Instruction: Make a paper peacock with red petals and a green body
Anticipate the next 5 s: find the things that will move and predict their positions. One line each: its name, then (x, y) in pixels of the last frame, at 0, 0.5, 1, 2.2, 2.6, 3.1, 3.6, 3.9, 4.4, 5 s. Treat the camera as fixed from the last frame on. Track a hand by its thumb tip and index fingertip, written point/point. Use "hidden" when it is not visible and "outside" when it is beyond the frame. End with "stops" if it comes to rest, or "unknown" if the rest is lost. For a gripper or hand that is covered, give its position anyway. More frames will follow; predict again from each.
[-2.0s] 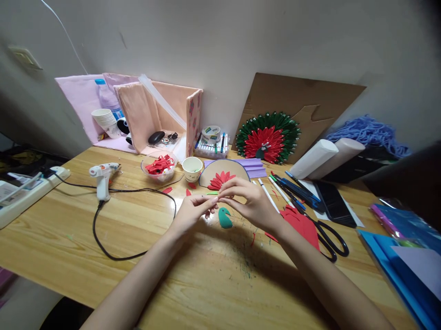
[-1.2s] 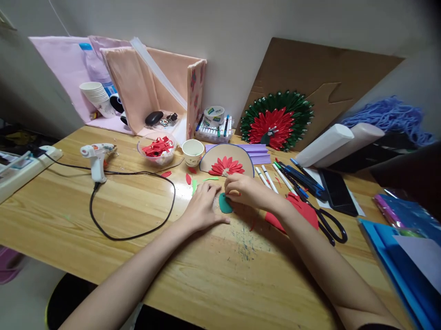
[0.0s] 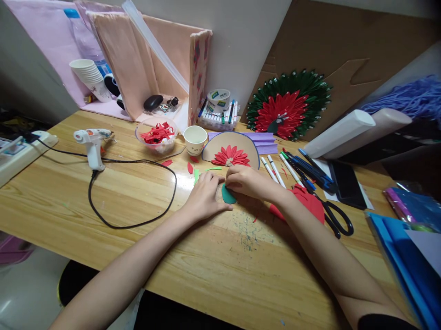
green paper peacock body: (228, 194) (228, 194) (228, 194) (228, 195) (228, 194) (228, 194) (229, 177) (227, 187) (229, 191) (243, 193)
left hand: (233, 209)/(229, 182) (232, 206)/(229, 185) (233, 206)/(229, 185) (232, 206)/(228, 185) (232, 205)/(228, 185) (231, 204)/(228, 184) (230, 184)/(224, 165) (223, 170)/(219, 184) (218, 169)/(215, 177) (232, 197)/(228, 170)
right hand: (229, 184)/(227, 189) (231, 183)/(232, 189) (229, 183)/(231, 189) (230, 184)/(231, 189) (230, 183)/(231, 189) (233, 172)/(234, 176) (231, 173)/(235, 181) (230, 181)/(233, 187) (232, 185)/(236, 191) (246, 187)/(246, 194)

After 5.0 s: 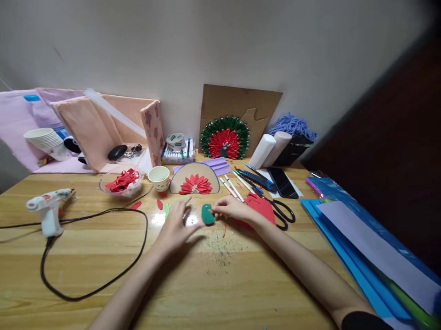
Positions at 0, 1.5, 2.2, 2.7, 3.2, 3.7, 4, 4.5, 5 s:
green paper peacock body: (207, 215) (202, 223) (202, 219) (201, 215) stops
white marker with black tip: (234, 188) (242, 242) (223, 196) stops
left hand: (199, 222)/(192, 199) (216, 256)/(210, 266) (210, 229)/(202, 212) stops
right hand: (209, 209)/(212, 215) (215, 247)/(209, 248) (202, 199)/(212, 204) (202, 202)/(212, 208) stops

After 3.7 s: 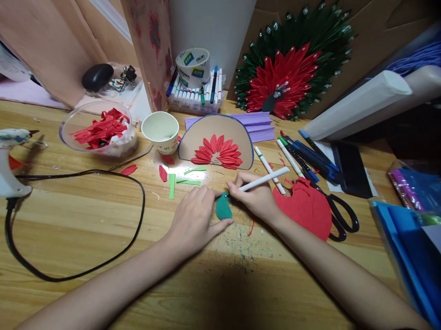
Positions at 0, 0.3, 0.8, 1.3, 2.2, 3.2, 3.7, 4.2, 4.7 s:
left hand: (231, 219)/(223, 198) (231, 219)/(221, 199) (230, 220)/(223, 197) (228, 219)/(223, 198) (225, 216)/(219, 201) (217, 206)/(221, 196) stops

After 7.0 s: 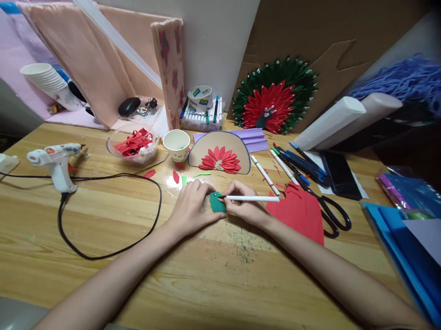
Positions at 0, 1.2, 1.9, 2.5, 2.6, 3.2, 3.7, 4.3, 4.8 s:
white marker with black tip: (249, 198) (246, 206) (250, 205) (249, 204) (249, 204) (249, 204) (251, 204) (248, 214) (244, 218)
right hand: (224, 201)/(226, 198) (223, 203)/(225, 202) (224, 202)/(226, 201) (225, 202)/(226, 201) (224, 202)/(226, 201) (224, 203)/(225, 201) (225, 202)/(227, 200) (223, 205)/(225, 204) (222, 205)/(223, 206)

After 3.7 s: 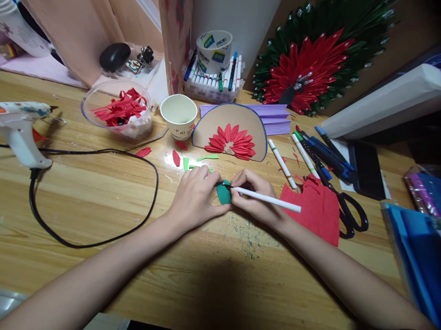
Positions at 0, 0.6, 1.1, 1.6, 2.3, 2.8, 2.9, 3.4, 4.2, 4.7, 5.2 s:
green paper peacock body: (224, 192) (222, 193) (221, 192) (222, 192) (225, 196) (225, 196) (225, 196) (226, 197) (228, 204) stops
white marker with black tip: (265, 198) (262, 210) (257, 214) (259, 215) (266, 184) (267, 183) (267, 182) (280, 170) (275, 197) (274, 193) (273, 197)
left hand: (229, 200)/(221, 186) (229, 199)/(218, 188) (230, 199)/(219, 188) (230, 198)/(219, 187) (229, 206)/(223, 187) (229, 207)/(223, 187) (229, 207)/(223, 186) (230, 207)/(224, 183) (216, 176)/(216, 167) (223, 189)/(226, 188) (227, 194)/(229, 199)
right hand: (233, 192)/(236, 191) (230, 196)/(234, 196) (229, 196)/(231, 198) (229, 195)/(233, 196) (233, 187)/(234, 185) (235, 188)/(235, 186) (235, 186)/(237, 185) (248, 167)/(249, 173) (245, 185)/(241, 177) (244, 188)/(238, 184) (241, 194)/(233, 189)

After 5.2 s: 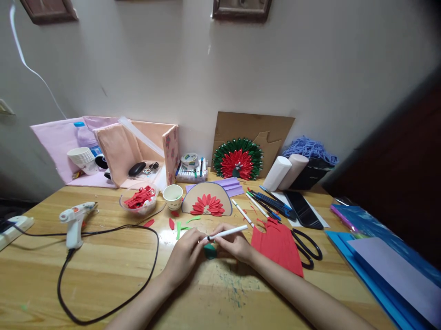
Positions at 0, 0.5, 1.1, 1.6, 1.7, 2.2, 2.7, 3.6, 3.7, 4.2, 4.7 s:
green paper peacock body: (210, 250) (210, 250) (209, 247) (211, 239) (211, 239) (208, 206) stops
white marker with black tip: (227, 233) (233, 246) (246, 224) (245, 228) (245, 229) (244, 234) (244, 234) (244, 234) (244, 234) hidden hidden
left hand: (206, 239)/(210, 244) (210, 244)/(212, 260) (212, 260)/(206, 239) (212, 251)/(210, 228) (213, 251)/(211, 228) (203, 238)/(202, 221) (203, 239)/(203, 224) (202, 238)/(204, 226) stops
right hand: (215, 238)/(211, 237) (217, 251)/(214, 251) (246, 214)/(240, 216) (218, 231)/(219, 233) (216, 233)/(218, 236) (212, 202)/(215, 206) (211, 203)/(216, 206) (211, 204)/(216, 208) (211, 203)/(216, 208) (210, 214)/(211, 212) (210, 214)/(210, 214)

